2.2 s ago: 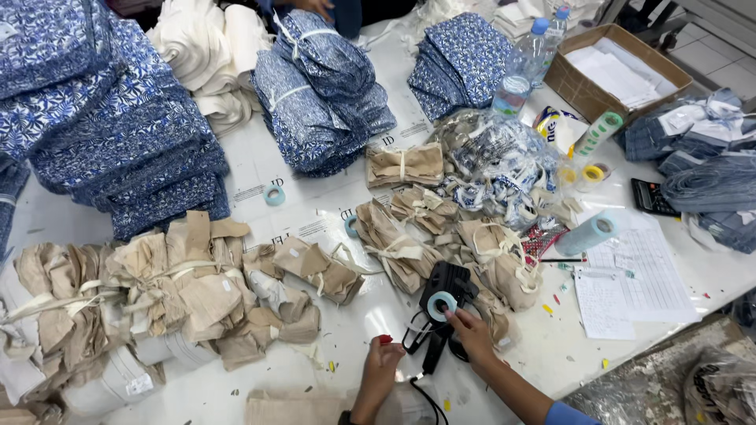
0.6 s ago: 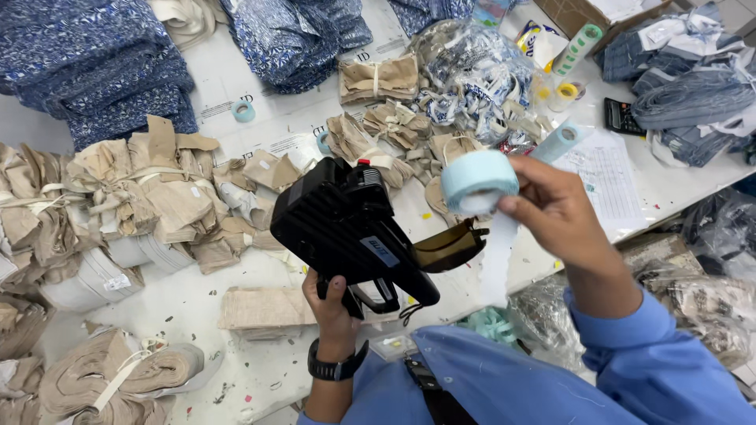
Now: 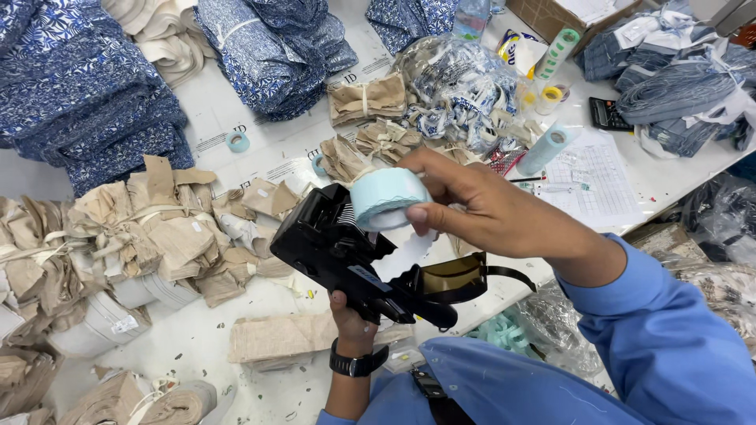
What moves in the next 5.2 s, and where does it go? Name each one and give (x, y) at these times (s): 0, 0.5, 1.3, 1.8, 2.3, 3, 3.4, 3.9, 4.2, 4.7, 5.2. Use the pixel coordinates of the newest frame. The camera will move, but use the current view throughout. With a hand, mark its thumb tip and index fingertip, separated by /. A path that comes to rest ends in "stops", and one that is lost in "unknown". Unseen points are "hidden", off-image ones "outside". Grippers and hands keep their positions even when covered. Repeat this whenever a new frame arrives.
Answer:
black label gun: (346, 260) (345, 275) (345, 274) (347, 266) (386, 257) (419, 269) (416, 274) (418, 259) (393, 288) (361, 282) (389, 269)
light blue label roll: (389, 198) (375, 230) (394, 262) (407, 245) (425, 251) hidden hidden hidden hidden (366, 267) (385, 273)
left hand: (338, 300)/(348, 269) (334, 307)/(354, 264) (337, 311)/(351, 272) (347, 308)/(342, 278) (372, 293)/(348, 268) (409, 309)/(413, 289) (408, 311)/(411, 292) (377, 327)/(307, 280) (312, 292)/(265, 241) (317, 274)/(343, 256) (352, 278)/(370, 259)
right hand: (413, 221)/(397, 203) (403, 259)/(370, 215) (416, 288)/(410, 275) (425, 265)/(414, 251) (428, 274)/(448, 269) (437, 292)/(428, 278) (431, 291)/(424, 281) (434, 277)/(454, 280) (412, 308)/(429, 294) (444, 255)/(399, 248) (454, 243)/(439, 231)

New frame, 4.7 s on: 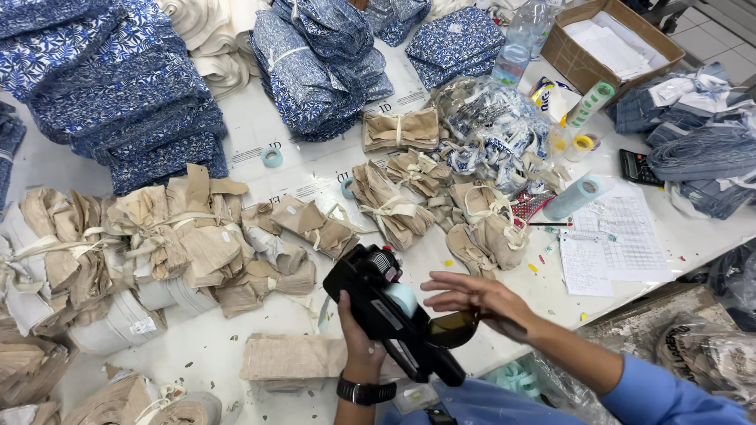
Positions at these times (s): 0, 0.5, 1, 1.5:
black label gun: (384, 311) (414, 302) (407, 308) (427, 297)
light blue label roll: (400, 300) (419, 309) (438, 318) (471, 314)
left hand: (343, 299)/(370, 283) (378, 307)/(396, 289) (365, 309)/(389, 286) (314, 298)/(350, 266)
right hand: (483, 299)/(433, 284) (492, 286)/(476, 272) (477, 309)/(458, 290) (482, 363)/(457, 347)

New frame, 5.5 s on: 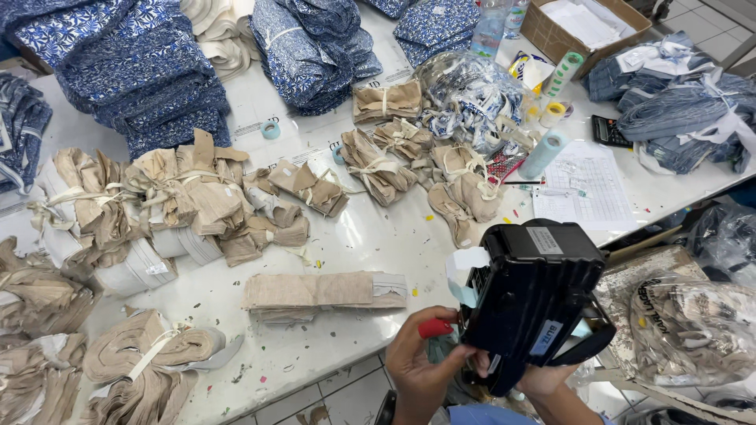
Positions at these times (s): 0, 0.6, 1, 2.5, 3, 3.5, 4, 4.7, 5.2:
black label gun: (534, 301) (532, 357) (455, 333) (372, 328) (369, 323) (373, 330) (372, 336) (403, 254) (398, 251)
light blue label roll: hidden hidden (498, 358) (399, 336) (397, 330) (402, 334) (413, 346) hidden hidden
clump of white stickers: hidden hidden hidden (243, 305) (250, 300) (252, 309) (255, 314) (258, 321) (286, 331)
left hand: (474, 348)/(454, 330) (473, 389)/(463, 390) (378, 350)/(375, 331) (200, 268)/(262, 231) (211, 262)/(271, 230) (216, 271)/(280, 241) (226, 264)/(291, 238) (202, 273)/(280, 241) (234, 271)/(307, 243)

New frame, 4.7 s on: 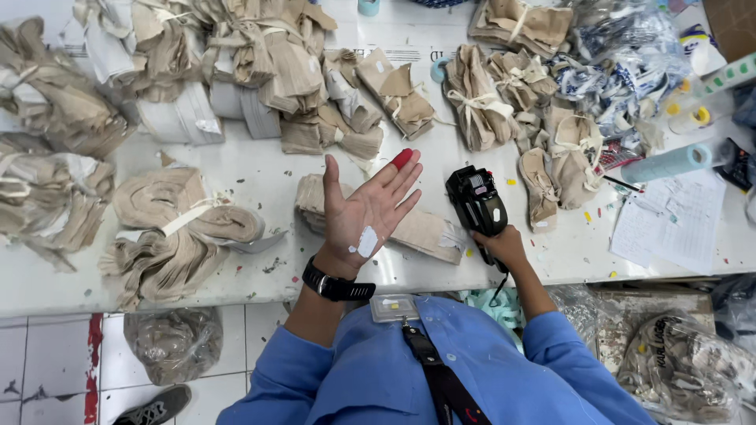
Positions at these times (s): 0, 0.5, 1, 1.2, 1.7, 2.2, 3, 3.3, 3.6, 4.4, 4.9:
black label gun: (478, 204) (485, 203) (485, 203) (485, 203) (485, 203) (485, 203) (486, 205) (492, 210) (489, 210) (479, 204) (489, 230)
flat stack of beige fabric strips: (396, 224) (396, 224) (396, 224) (396, 224) (396, 224) (396, 224) (396, 224) (396, 224) (396, 224) (392, 192) (379, 208)
clump of white stickers: (366, 242) (398, 266) (426, 271) (430, 276) (431, 292) hidden hidden hidden hidden hidden hidden
left hand: (321, 165)/(410, 155) (366, 178)/(440, 170) (369, 221)/(374, 216) (421, 271)/(422, 269) (424, 299)/(420, 280) (412, 253)/(418, 245) (476, 201)/(468, 178) (490, 191)/(482, 167) (490, 184)/(477, 160) (386, 211)/(365, 178) (402, 238)/(412, 230)
right hand: (472, 240)/(489, 247) (404, 265)/(396, 250) (436, 280)/(441, 273) (447, 284)/(439, 279) (440, 305)/(440, 303) (533, 328)/(536, 331) (493, 183)/(489, 175) (490, 179)/(487, 176) (482, 182)/(481, 180) (471, 232)/(484, 227) (481, 264)/(500, 262)

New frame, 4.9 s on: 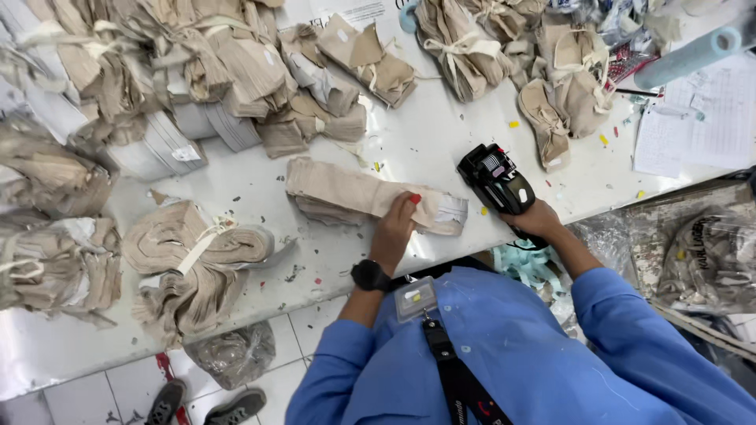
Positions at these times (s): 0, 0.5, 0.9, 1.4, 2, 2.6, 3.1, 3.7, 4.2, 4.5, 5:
black label gun: (499, 184) (511, 212) (476, 230) (499, 234) (510, 199) (542, 207) (632, 167) (577, 158) (549, 166) (517, 165) (521, 137)
light blue label roll: hidden (536, 231) (501, 238) (531, 250) (549, 239) (568, 228) (660, 190) (600, 171) (567, 174) hidden hidden
flat stack of beige fabric strips: (376, 198) (378, 190) (366, 189) (363, 188) (371, 192) (379, 191) stops
white label strip: hidden hidden hidden hidden hidden (490, 220) (522, 182) (495, 151) (435, 126) (430, 115) (471, 148)
left hand: (408, 220)/(416, 209) (307, 194)/(278, 197) (417, 208)/(417, 212) (415, 212)/(413, 218) (433, 223)/(425, 214) (482, 231)/(478, 192) (479, 197)/(495, 180) (465, 151)/(459, 137) (428, 126)/(402, 112) (423, 118)/(397, 107) (464, 147)/(440, 135)
right hand: (496, 222)/(515, 214) (517, 255)/(521, 253) (502, 244)/(505, 235) (516, 253)/(515, 243) (519, 237)/(531, 238) (528, 256)/(541, 237) (586, 235)/(600, 213) (547, 209)/(560, 187) (529, 210)/(540, 198) (513, 204)/(523, 211) (507, 168)/(527, 136)

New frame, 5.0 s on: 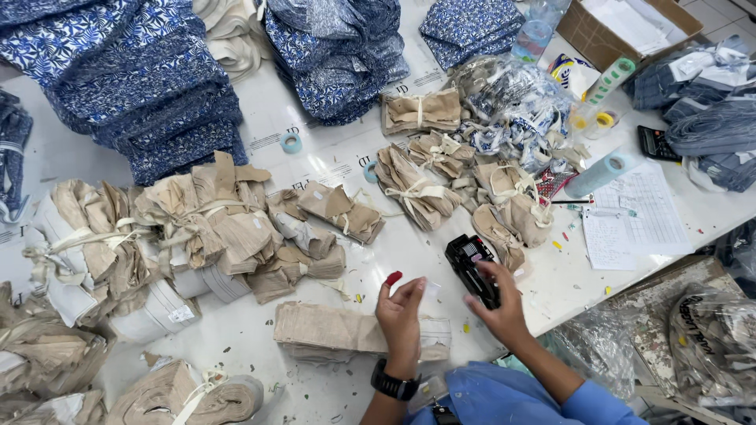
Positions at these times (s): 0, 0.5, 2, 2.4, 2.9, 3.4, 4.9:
black label gun: (475, 269) (486, 281) stops
white label strip: (430, 289) (444, 308) outside (387, 395) (444, 354) (377, 260) (361, 267)
left hand: (423, 290)/(403, 280) (432, 311)/(412, 309) outside/(326, 423) outside (435, 373)/(386, 374) (352, 289)/(329, 260) (375, 310)/(277, 290)
right hand: (467, 300)/(478, 271) (442, 320)/(444, 312) outside outside/(404, 401) (465, 361)/(469, 359) (562, 377)/(564, 377) (494, 300)/(511, 272)

